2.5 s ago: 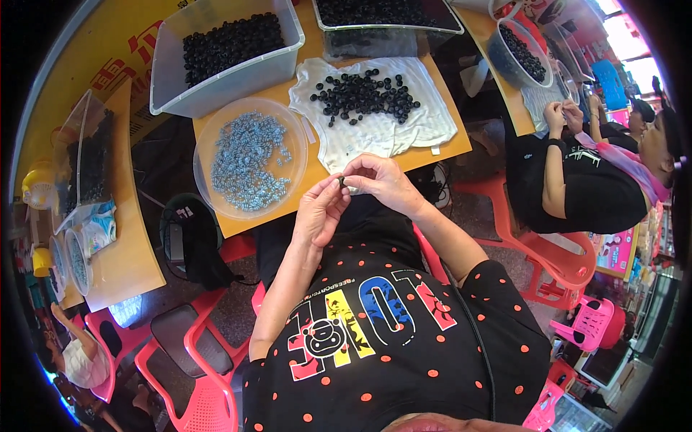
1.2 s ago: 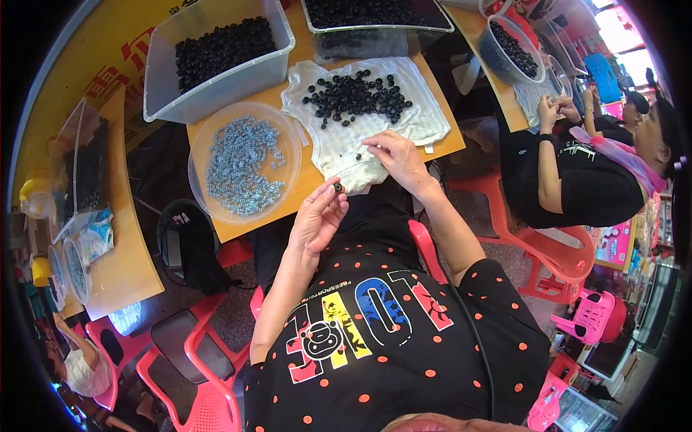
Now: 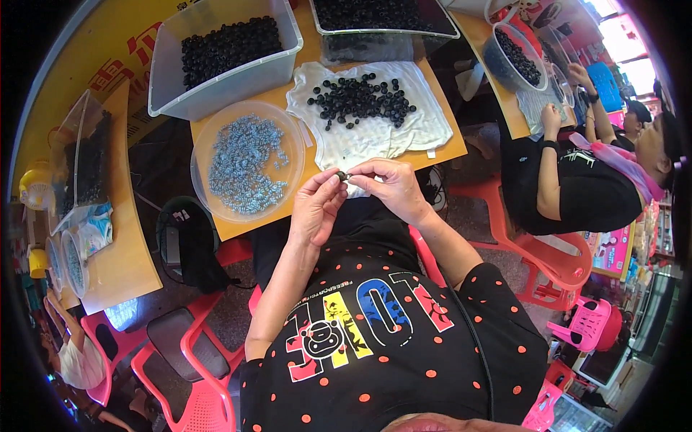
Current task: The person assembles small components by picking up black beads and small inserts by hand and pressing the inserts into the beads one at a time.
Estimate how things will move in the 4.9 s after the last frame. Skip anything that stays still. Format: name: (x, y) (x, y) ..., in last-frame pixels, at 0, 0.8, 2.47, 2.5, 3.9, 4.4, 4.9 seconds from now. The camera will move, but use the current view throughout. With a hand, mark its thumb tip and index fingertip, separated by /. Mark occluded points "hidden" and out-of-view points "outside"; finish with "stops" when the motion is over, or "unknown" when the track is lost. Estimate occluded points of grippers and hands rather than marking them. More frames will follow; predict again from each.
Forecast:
black round bead: (341, 176) (349, 197) (351, 188) (351, 188) (334, 180) stops
small black insert: (348, 176) hidden hidden hidden (360, 142) stops
left hand: (333, 179)/(335, 171) (340, 193)/(337, 173) (346, 188)/(347, 184) (345, 188)/(346, 184) (328, 186)/(332, 175) (327, 185)/(329, 176) unknown
right hand: (355, 180)/(352, 173) (353, 203)/(345, 188) (360, 189)/(359, 184) (360, 189)/(359, 184) (350, 170)/(348, 163) (346, 187)/(342, 180) (364, 147)/(362, 137)

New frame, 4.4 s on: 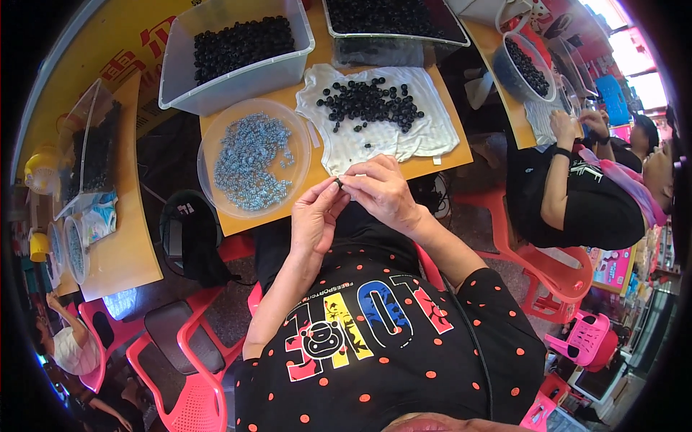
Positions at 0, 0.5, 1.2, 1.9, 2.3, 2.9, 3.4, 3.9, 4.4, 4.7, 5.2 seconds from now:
small black insert: (368, 145) (368, 147) (356, 173) (350, 178) hidden hidden hidden hidden hidden hidden hidden
right hand: (351, 189)/(348, 182) (371, 150)/(369, 141) (364, 176)/(359, 168) (357, 180)/(353, 175) (354, 188)/(349, 173) (352, 196)/(343, 186) (343, 120)/(340, 112) (359, 145)/(356, 140) (351, 137)/(351, 128) (346, 124)/(345, 116) (346, 180)/(338, 170)

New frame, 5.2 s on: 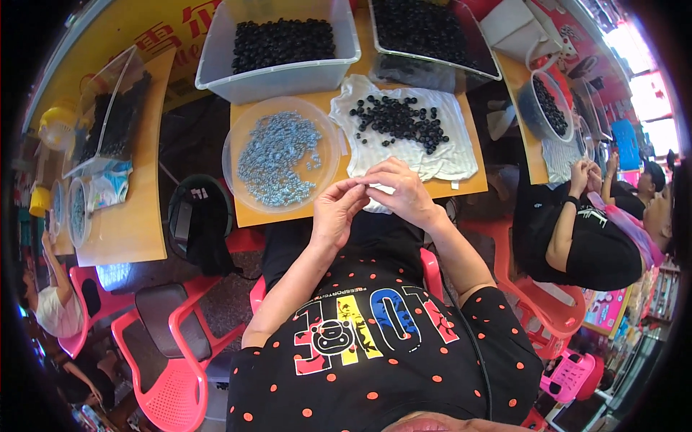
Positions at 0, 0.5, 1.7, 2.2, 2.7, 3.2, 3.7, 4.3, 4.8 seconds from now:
small black insert: hidden (333, 215) hidden hidden hidden hidden hidden hidden (396, 171)
small light blue insert: hidden hidden (318, 155) (351, 169) (378, 182) (379, 178) (382, 181) (373, 175) (372, 169)
left hand: (357, 186)/(359, 180) (325, 217)/(327, 209) (324, 215)/(328, 208) (345, 197)/(347, 186) (373, 187)/(374, 180) (374, 180)/(377, 174) (376, 187)/(378, 179) (367, 180)/(368, 174) (368, 171)/(368, 164)
right hand: (370, 191)/(365, 180) (325, 157)/(322, 155) (325, 154)/(322, 153) (357, 169)/(350, 166) (384, 186)/(378, 176) (388, 181)/(382, 180) (388, 182)/(380, 186) (391, 179)/(392, 176) (399, 171)/(398, 165)

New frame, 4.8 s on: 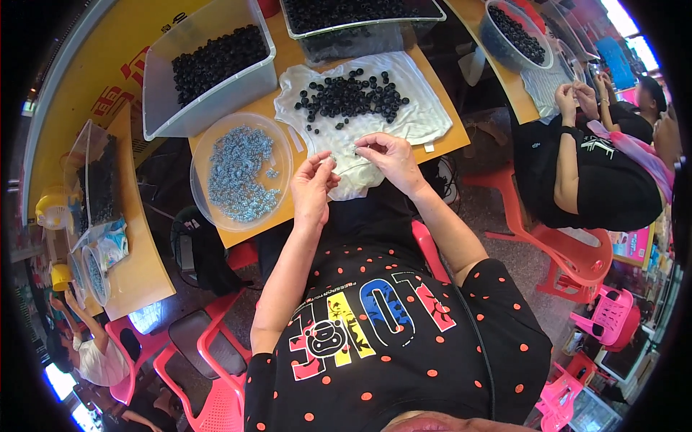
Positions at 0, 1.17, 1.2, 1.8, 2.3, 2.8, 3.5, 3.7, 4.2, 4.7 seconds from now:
small light blue insert: (333, 157) (348, 174) (348, 174) (348, 172) (347, 173) (349, 174) (352, 178) stops
left hand: (328, 161)/(329, 153) (346, 184)/(346, 171) (345, 183)/(345, 171) (345, 183)/(346, 169) (343, 180)/(345, 170) (346, 181)/(347, 172) (348, 186)/(348, 177) (345, 184)/(346, 177) (342, 181)/(349, 183) (347, 185)/(350, 178)
right hand: (361, 151)/(359, 145) (355, 177)/(352, 176) (354, 178)/(351, 176) (355, 174)/(350, 181) (352, 177)/(350, 177) (356, 175)/(350, 176) (359, 176)/(354, 180) (357, 180)/(353, 179) (360, 186)/(361, 179) (365, 171)/(361, 186)

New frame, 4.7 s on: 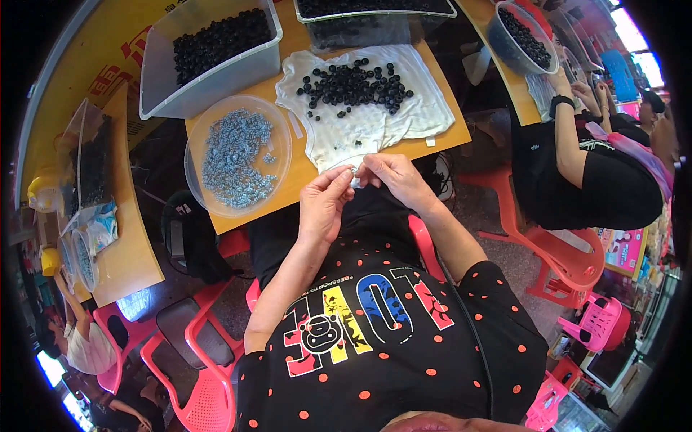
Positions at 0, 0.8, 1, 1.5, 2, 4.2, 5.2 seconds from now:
small light blue insert: (355, 170) (357, 173) (360, 169) (349, 166) (337, 164) (371, 150) (341, 159)
black round bead: hidden hidden hidden (318, 118) (318, 118) (317, 118) (322, 169)
left hand: (347, 174)/(350, 168) (350, 176)/(352, 168) (344, 176)/(346, 164) (329, 167)/(332, 160) (332, 170)/(333, 165) (328, 130)/(329, 125) (313, 173)/(322, 158)
right hand: (366, 160)/(361, 176) (362, 174)/(362, 184) (366, 170)/(366, 173) (355, 154)/(356, 147) (347, 169)/(345, 163) (379, 152)/(372, 143) (349, 165)/(345, 156)

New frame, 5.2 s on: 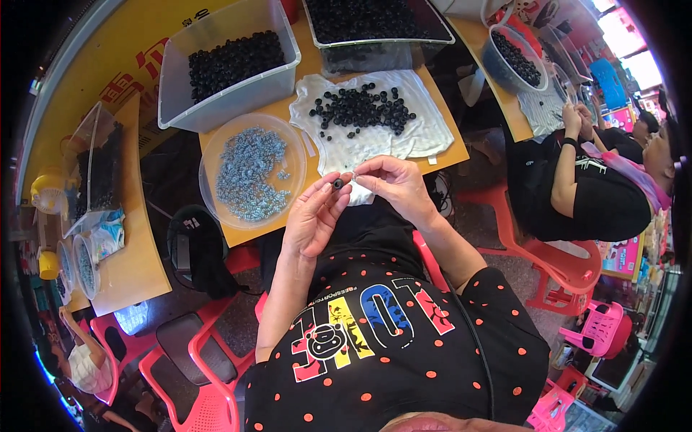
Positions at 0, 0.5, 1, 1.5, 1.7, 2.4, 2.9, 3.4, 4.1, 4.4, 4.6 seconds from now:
small black insert: hidden hidden hidden (365, 160) (369, 161) (348, 182) (345, 187) hidden hidden hidden hidden
black round bead: (337, 184) (342, 184) (340, 184) (333, 186) (333, 187) (339, 183) (340, 186) (343, 194) (349, 204) (285, 114) (228, 41)
left hand: (327, 188)/(335, 175) (337, 194)/(336, 177) (336, 190)/(338, 177) (324, 187)/(330, 176) (325, 189)/(332, 178) (332, 187)/(335, 176) (334, 189)/(338, 177) (338, 193)/(340, 176) (344, 206)/(342, 181) (278, 117)/(278, 107) (230, 50)/(224, 40)
right hand: (361, 180)/(357, 172) (358, 187)/(355, 178) (355, 194)/(351, 182) (370, 165)/(368, 157) (370, 165)/(368, 160) (356, 186)/(351, 178) (353, 193)/(353, 185) (353, 200)/(349, 187) (350, 212)/(341, 200) (349, 136)/(342, 131) (336, 124)/(327, 122)

